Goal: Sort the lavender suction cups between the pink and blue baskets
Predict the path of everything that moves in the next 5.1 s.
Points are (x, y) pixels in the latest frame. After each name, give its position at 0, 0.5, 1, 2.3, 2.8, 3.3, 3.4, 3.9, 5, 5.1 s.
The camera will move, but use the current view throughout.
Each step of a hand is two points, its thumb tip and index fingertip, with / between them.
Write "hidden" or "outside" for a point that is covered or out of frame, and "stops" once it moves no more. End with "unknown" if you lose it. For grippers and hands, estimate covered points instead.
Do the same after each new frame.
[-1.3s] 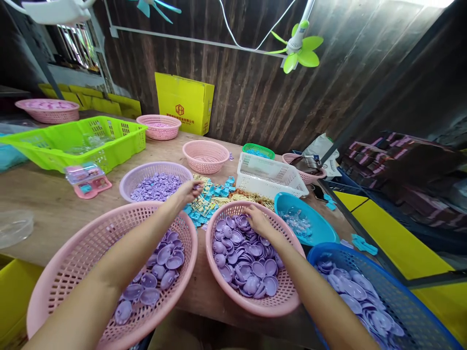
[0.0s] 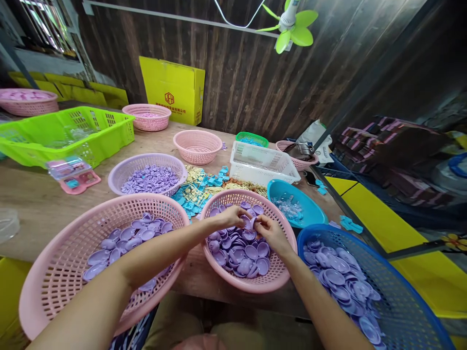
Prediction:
left hand: (244, 225)/(256, 222) (258, 219)/(266, 214) (232, 218)/(238, 219) (234, 218)/(237, 219) (233, 209)/(239, 203) (245, 209)/(247, 209) (244, 209)/(247, 210) (246, 225)/(253, 223) (177, 177)/(186, 175) (169, 175)/(168, 165)
right hand: (252, 221)/(254, 224) (262, 224)/(259, 227) unknown

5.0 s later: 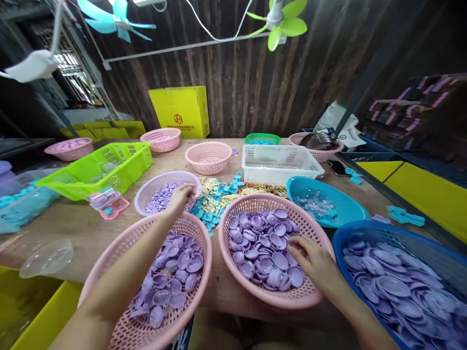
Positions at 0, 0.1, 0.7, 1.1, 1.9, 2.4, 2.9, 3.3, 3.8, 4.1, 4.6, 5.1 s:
lavender suction cup: hidden hidden hidden hidden hidden hidden hidden hidden hidden (298, 238) (409, 288) hidden
left hand: (192, 192)/(201, 189) (185, 191)/(183, 182) (256, 254)/(254, 257) (275, 239)/(267, 239) (270, 241)/(273, 242) (270, 236)/(270, 237) (294, 228)/(287, 233) (277, 257)/(291, 254) (271, 244)/(275, 240) (287, 236)/(284, 236) (278, 250)/(282, 236) (281, 230)/(279, 235)
right hand: (288, 245)/(286, 246) (289, 243)/(285, 244) (273, 243)/(268, 248) (275, 237)/(276, 237) (285, 234)/(274, 230) (281, 237)/(273, 233) (292, 228)/(290, 228) (393, 245)/(390, 240) (292, 252)/(285, 256) (301, 246)/(292, 240) (386, 280)/(393, 274) (344, 266)/(348, 260)

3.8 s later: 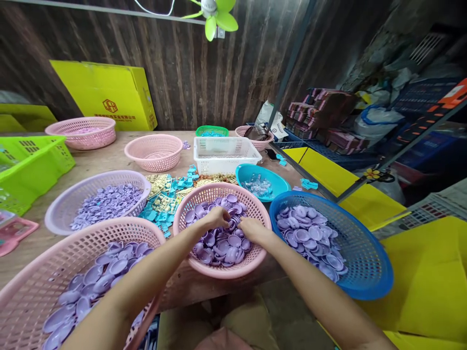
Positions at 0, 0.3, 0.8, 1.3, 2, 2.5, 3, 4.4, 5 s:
lavender suction cup: hidden (247, 215) (311, 229) hidden hidden hidden hidden hidden hidden
left hand: (227, 227)/(231, 222) (238, 216)/(236, 216) (233, 229)/(235, 217) (234, 212)/(233, 216) (239, 223)/(231, 228) (287, 212)/(282, 203) unknown
right hand: (244, 228)/(240, 233) (249, 221)/(243, 218) (300, 228)/(303, 223) (278, 227)/(280, 222) (253, 220)/(255, 224) (314, 204)/(319, 203) (247, 249)/(243, 244) (249, 224)/(248, 227) (249, 223)/(243, 216)

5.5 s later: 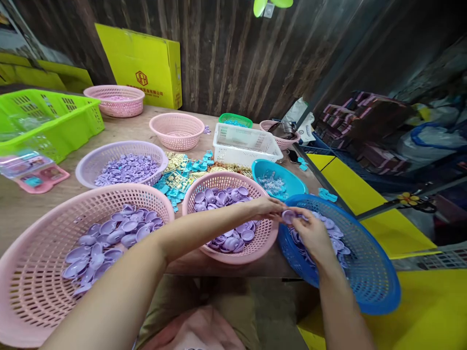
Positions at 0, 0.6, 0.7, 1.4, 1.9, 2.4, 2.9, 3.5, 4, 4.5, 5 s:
lavender suction cup: hidden hidden hidden hidden (249, 229) (250, 221) (282, 216) hidden hidden hidden hidden
left hand: (287, 211)/(291, 211) (232, 228)/(238, 229) (229, 228)/(236, 231) (235, 206)/(238, 205) (236, 204)/(239, 205) (236, 212)/(239, 213) (274, 207)/(279, 212) unknown
right hand: (291, 216)/(287, 210) (253, 234)/(248, 230) (252, 232)/(245, 230) (248, 230)/(242, 233) (249, 223)/(246, 229) (251, 215)/(247, 220) (290, 214)/(284, 214) (255, 230)/(247, 226) (252, 217)/(250, 217) (312, 211)/(311, 211) (249, 224)/(247, 229)

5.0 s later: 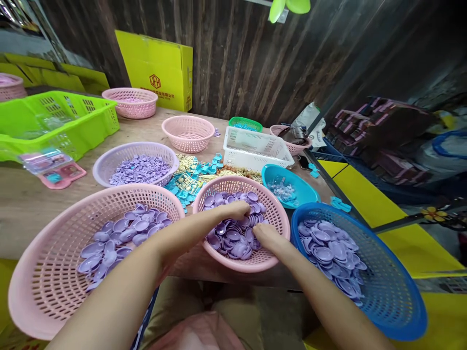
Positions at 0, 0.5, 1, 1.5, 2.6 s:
left hand: (242, 217)/(246, 220) (257, 210)/(260, 210) (247, 216)/(251, 217) (241, 218)/(243, 218) (232, 200)/(234, 206)
right hand: (257, 230)/(255, 235) (268, 218)/(265, 218) (322, 221)/(324, 220) (254, 234)/(249, 235) (240, 207)/(236, 200)

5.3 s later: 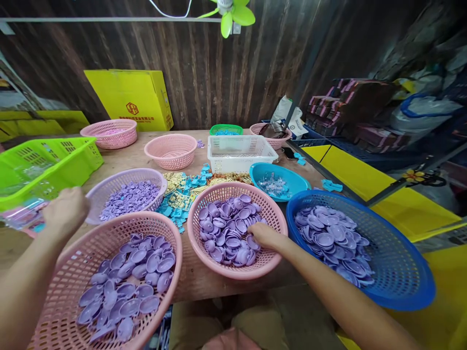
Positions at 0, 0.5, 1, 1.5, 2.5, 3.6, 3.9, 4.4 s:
right hand: (256, 235)/(250, 238) (259, 216)/(256, 217) (256, 208)/(253, 209) (263, 213)/(259, 213) (263, 215)/(261, 219) (263, 227)/(259, 226) (263, 234)/(258, 234) (260, 217)/(257, 218)

